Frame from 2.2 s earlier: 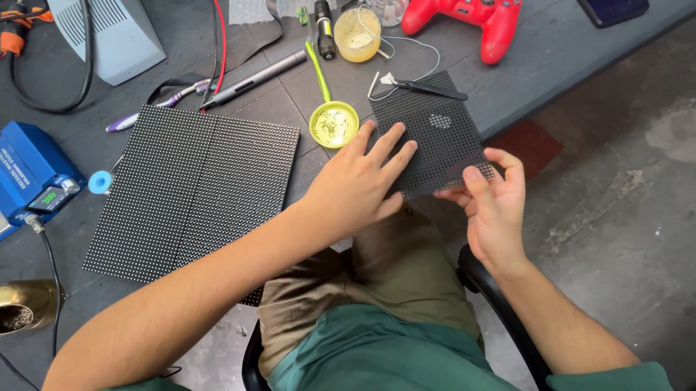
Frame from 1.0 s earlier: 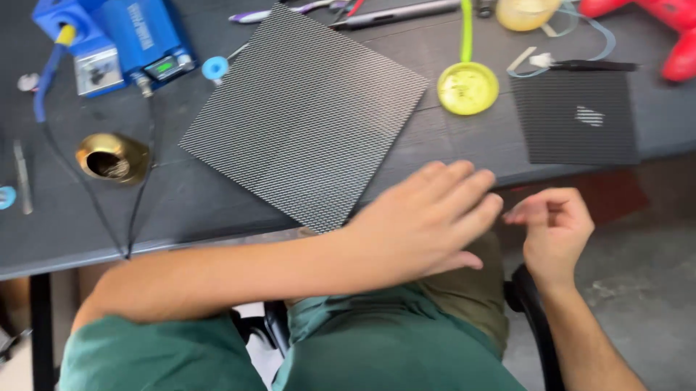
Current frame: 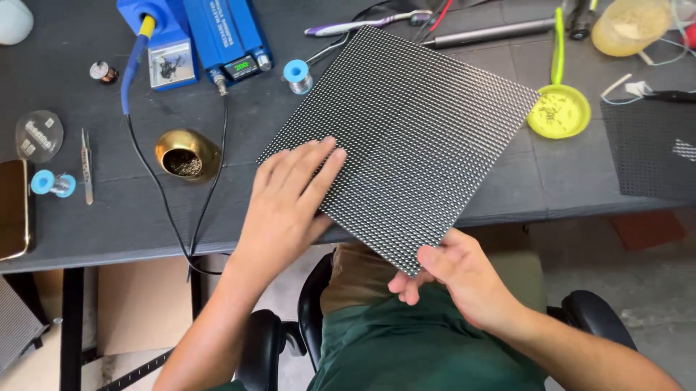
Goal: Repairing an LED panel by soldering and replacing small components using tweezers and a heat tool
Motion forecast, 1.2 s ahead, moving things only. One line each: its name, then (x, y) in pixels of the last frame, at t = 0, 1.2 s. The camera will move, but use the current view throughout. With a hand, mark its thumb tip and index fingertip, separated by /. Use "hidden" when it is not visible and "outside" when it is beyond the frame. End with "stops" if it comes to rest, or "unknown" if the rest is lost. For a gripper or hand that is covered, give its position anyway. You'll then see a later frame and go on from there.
square LED matrix panel: (397, 141) (400, 113)
left hand: (325, 210)/(341, 155) (317, 163)/(335, 139)
right hand: (422, 251)/(406, 247) (475, 219)/(494, 163)

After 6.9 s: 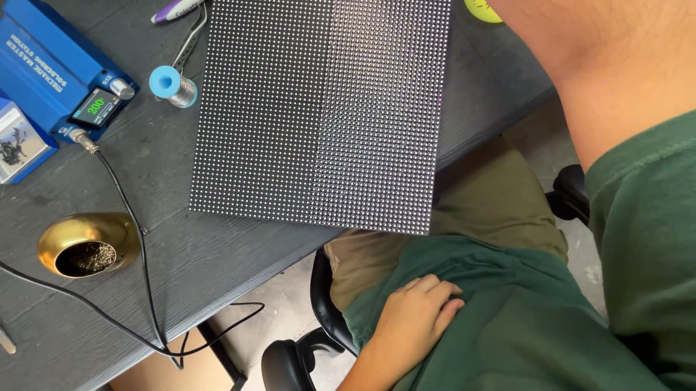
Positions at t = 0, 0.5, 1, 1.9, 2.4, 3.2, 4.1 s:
black curved-tip tweezers: hidden hidden hidden outside outside (574, 109) hidden
left hand: (459, 304)/(457, 295) (455, 297)/(450, 300) (473, 313)/(452, 307) (330, 31)/(316, 19) outside (570, 151)/(549, 107) (90, 293)/(89, 285)

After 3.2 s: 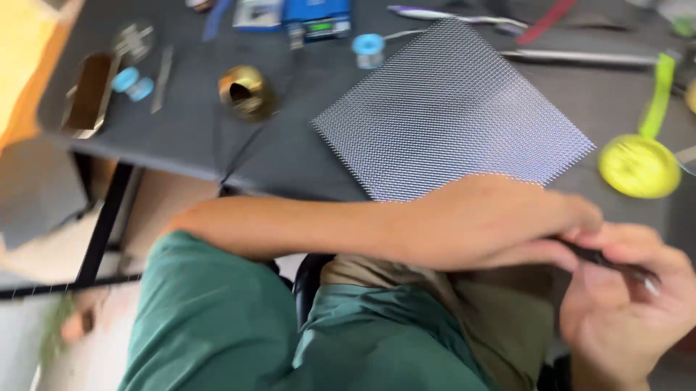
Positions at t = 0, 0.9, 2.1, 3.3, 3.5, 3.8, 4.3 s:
black curved-tip tweezers: (604, 258) hidden (546, 127) (532, 133) (530, 133) (533, 132) (526, 137)
left hand: (572, 268)/(585, 237) (228, 114)/(231, 110) (554, 149)/(566, 137) (533, 158)/(527, 164) (529, 160)/(532, 160) stops
right hand: (591, 261)/(616, 256) (403, 255)/(396, 220) (435, 267)/(447, 211) (499, 210)/(550, 166) (499, 209)/(547, 166) stops

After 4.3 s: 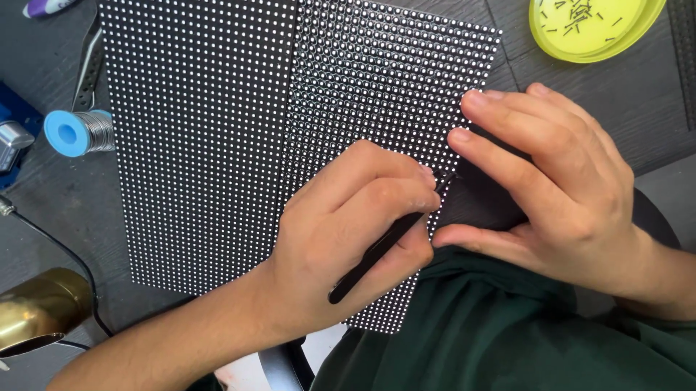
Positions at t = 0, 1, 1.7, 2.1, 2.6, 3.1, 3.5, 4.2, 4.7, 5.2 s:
square LED matrix panel: (287, 143) (287, 143) (287, 143) (287, 143) (287, 143) (287, 143) (287, 143) (287, 143) (267, 208) outside
black curved-tip tweezers: (389, 240) (394, 244) (394, 245) (394, 245) (395, 245) (398, 244) (405, 216) (76, 207) (91, 234) (91, 234)
left hand: (427, 215)/(434, 202) (434, 225)/(440, 213) (436, 223)/(438, 215) (432, 222)/(435, 216) (434, 226)/(436, 218) (439, 225)/(441, 216) (461, 228)/(459, 201) (93, 249)/(62, 226) (294, 373)/(225, 362) outside
right hand: (433, 240)/(458, 135) (436, 242)/(461, 135) (438, 242)/(463, 134) (436, 242)/(461, 135) (439, 243)/(464, 136) (441, 242)/(466, 133) (444, 256)/(470, 142) outside/(414, 339) outside outside

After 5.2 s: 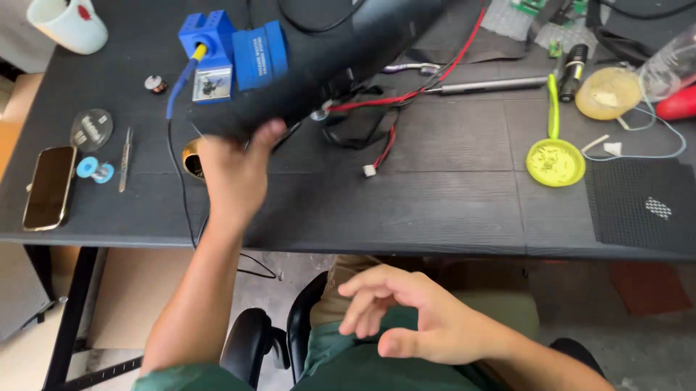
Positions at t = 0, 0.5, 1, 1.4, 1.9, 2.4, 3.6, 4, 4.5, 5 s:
square LED matrix panel: (326, 65) (289, 41) (301, 38) (403, 119) (378, 155) (391, 173) (400, 161) stops
black curved-tip tweezers: (279, 145) (279, 145) (279, 145) hidden hidden hidden hidden hidden hidden (253, 168)
left hand: (278, 117)/(257, 98) (231, 31)/(216, 20) (244, 39)/(232, 21) (278, 124)/(304, 105) (268, 107)/(298, 96) (385, 136)/(382, 94) (277, 126)/(278, 124) (409, 98)/(408, 120) (346, 112)/(352, 119) (265, 154)/(263, 147)
right hand: (384, 350)/(342, 293) (391, 367)/(358, 319) (438, 316)/(379, 271) (531, 122)/(423, 136) (457, 197)/(432, 177) (404, 257)/(399, 227) (377, 258)/(352, 248) (467, 253)/(489, 227) (452, 221)/(457, 206) (365, 255)/(377, 217)

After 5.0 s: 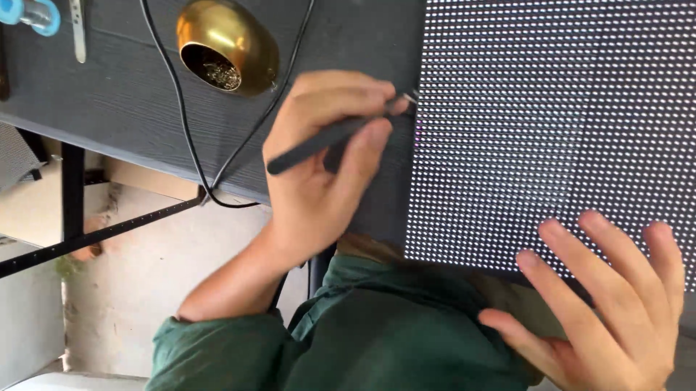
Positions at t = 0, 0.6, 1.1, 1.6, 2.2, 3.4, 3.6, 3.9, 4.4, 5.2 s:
black curved-tip tweezers: (339, 133) (325, 97) (336, 103) (340, 88) (351, 82) (313, 104) (318, 110) (327, 112) (339, 124) (336, 132)
left hand: (376, 121)/(377, 105) (363, 120)/(321, 87) (371, 131)/(280, 49) (369, 115)/(305, 57) (376, 105)/(326, 49) (348, 118)/(326, 91) (353, 119)/(342, 94) (362, 117)/(351, 98) (372, 121)/(370, 111) (377, 138)/(348, 123)
right hand: (488, 314)/(525, 258) (410, 247)/(439, 194) (413, 242)/(440, 193) (413, 242)/(440, 194) (414, 242)/(441, 193) (418, 239)/(435, 194) (421, 238)/(434, 194) (418, 241)/(436, 198) stops

